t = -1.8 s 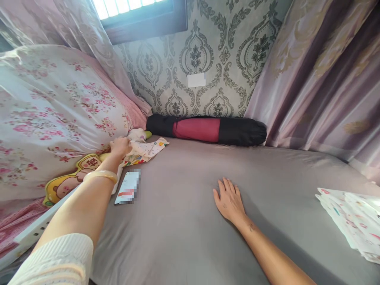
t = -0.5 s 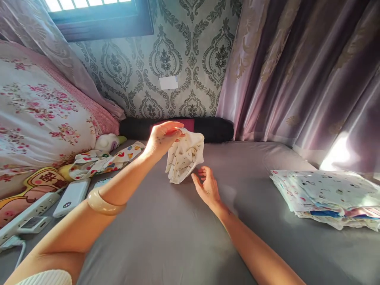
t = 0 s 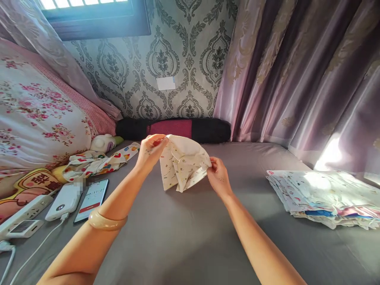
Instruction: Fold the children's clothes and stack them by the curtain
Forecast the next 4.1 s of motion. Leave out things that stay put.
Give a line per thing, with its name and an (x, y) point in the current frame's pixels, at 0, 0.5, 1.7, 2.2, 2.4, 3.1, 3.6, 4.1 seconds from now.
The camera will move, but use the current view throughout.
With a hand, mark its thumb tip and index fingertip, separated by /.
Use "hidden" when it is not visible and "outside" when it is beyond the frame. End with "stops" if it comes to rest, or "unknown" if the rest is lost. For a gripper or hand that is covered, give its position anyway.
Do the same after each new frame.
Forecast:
white patterned baby shirt: (185, 163) (195, 180) (196, 157) (202, 151) (199, 149) (197, 157) (189, 188) (185, 218)
left hand: (169, 140)/(169, 139) (171, 153)/(172, 154) (165, 136)/(163, 135) (174, 137)/(171, 134) (174, 136)/(172, 133) (170, 130)/(172, 132) (146, 150)/(151, 141) (167, 164)/(167, 166)
right hand: (209, 169)/(207, 160) (208, 165)/(208, 166) (230, 135)/(227, 136) (230, 137)/(229, 139) (233, 136)/(230, 137) (232, 131)/(228, 134) (235, 154)/(236, 155) (214, 166)/(216, 169)

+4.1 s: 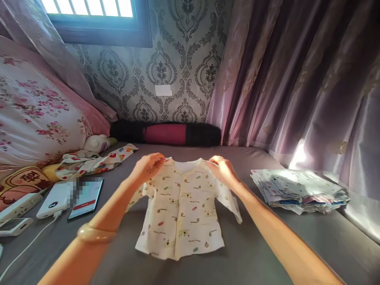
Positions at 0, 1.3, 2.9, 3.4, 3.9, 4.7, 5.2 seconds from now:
white patterned baby shirt: (181, 207) (182, 206) (184, 188) stops
left hand: (166, 161)/(165, 163) (174, 170)/(174, 172) (147, 175)/(139, 178) unknown
right hand: (207, 163)/(209, 166) (200, 171)/(198, 174) (227, 182)/(230, 185) (236, 178)/(237, 180) (238, 179)/(235, 178) (213, 202)/(218, 208) (216, 200)/(217, 201)

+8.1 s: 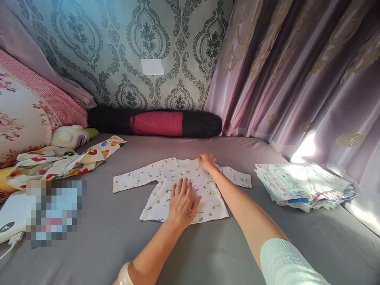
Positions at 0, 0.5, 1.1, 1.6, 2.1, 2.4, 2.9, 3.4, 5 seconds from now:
left hand: (200, 198)/(192, 186) (197, 196)/(189, 182) (185, 189)/(177, 178) (186, 187)/(179, 177) (192, 197)/(192, 184) (193, 198)/(194, 184) (196, 182)/(194, 183) (207, 176)/(209, 175) (218, 178)/(213, 165)
right hand: (199, 158)/(198, 159) (194, 157)/(193, 157) (174, 157)/(173, 158) (183, 166)/(179, 160) (199, 195)/(196, 182) (199, 196)/(197, 182) (202, 194)/(197, 183) (232, 173)/(226, 171) (241, 152)/(237, 156)

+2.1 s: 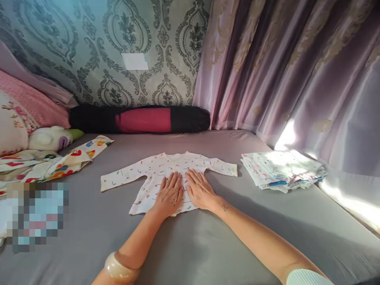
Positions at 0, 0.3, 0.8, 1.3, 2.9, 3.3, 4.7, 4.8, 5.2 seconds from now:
left hand: (182, 188)/(181, 176) (183, 189)/(183, 177) (185, 174)/(183, 175) (195, 167)/(198, 166) (207, 169)/(202, 157) (205, 169)/(201, 158) (168, 171)/(167, 157) (167, 172)/(170, 160) (168, 174)/(170, 165)
right hand: (188, 186)/(185, 174) (187, 187)/(186, 174) (190, 185)/(186, 175) (219, 163)/(214, 162) (226, 143)/(223, 147) (210, 147)/(208, 148) (173, 157)/(171, 158) (172, 160)/(169, 160) (178, 164)/(181, 157)

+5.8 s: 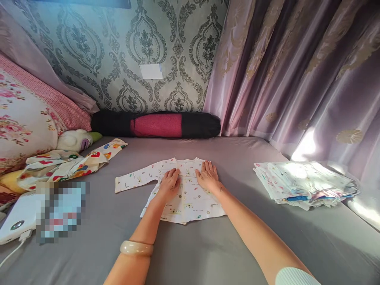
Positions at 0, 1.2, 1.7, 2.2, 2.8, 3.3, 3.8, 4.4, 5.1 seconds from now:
left hand: (178, 179)/(181, 171) (182, 178)/(182, 170) (177, 177)/(181, 168) (163, 169)/(167, 166) (142, 169)/(145, 167) (131, 172)/(132, 171) (125, 180)/(118, 180) (126, 180)/(124, 181) (129, 157)/(126, 157)
right hand: (197, 169)/(204, 162) (185, 168)/(187, 161) (184, 169)/(187, 161) (171, 172)/(174, 164) (171, 173)/(174, 165) (160, 174)/(164, 165) (160, 174)/(164, 165) (159, 174)/(162, 165) (155, 170)/(159, 163)

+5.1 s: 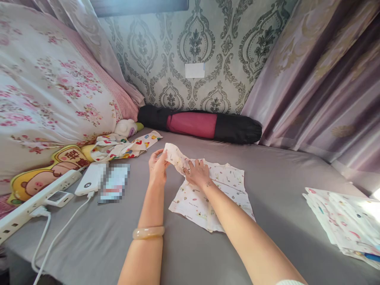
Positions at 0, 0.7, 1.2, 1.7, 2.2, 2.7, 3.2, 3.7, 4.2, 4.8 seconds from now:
left hand: (167, 151)/(164, 151) (188, 154)/(184, 154) (205, 162)/(202, 160) (204, 161)/(206, 161) (189, 170)/(192, 161) (199, 174)/(200, 166) (202, 174)/(199, 167) (208, 173)/(208, 166) (208, 175)/(207, 165) (203, 171)/(199, 163)
right hand: (185, 168)/(189, 162) (217, 163)/(211, 163) (216, 163)/(208, 168) (216, 161)/(211, 166) (217, 171)/(214, 169) (222, 172)/(222, 173) (228, 176)/(228, 175) (212, 174)/(210, 166) (212, 177)/(211, 168) (216, 173)/(218, 166)

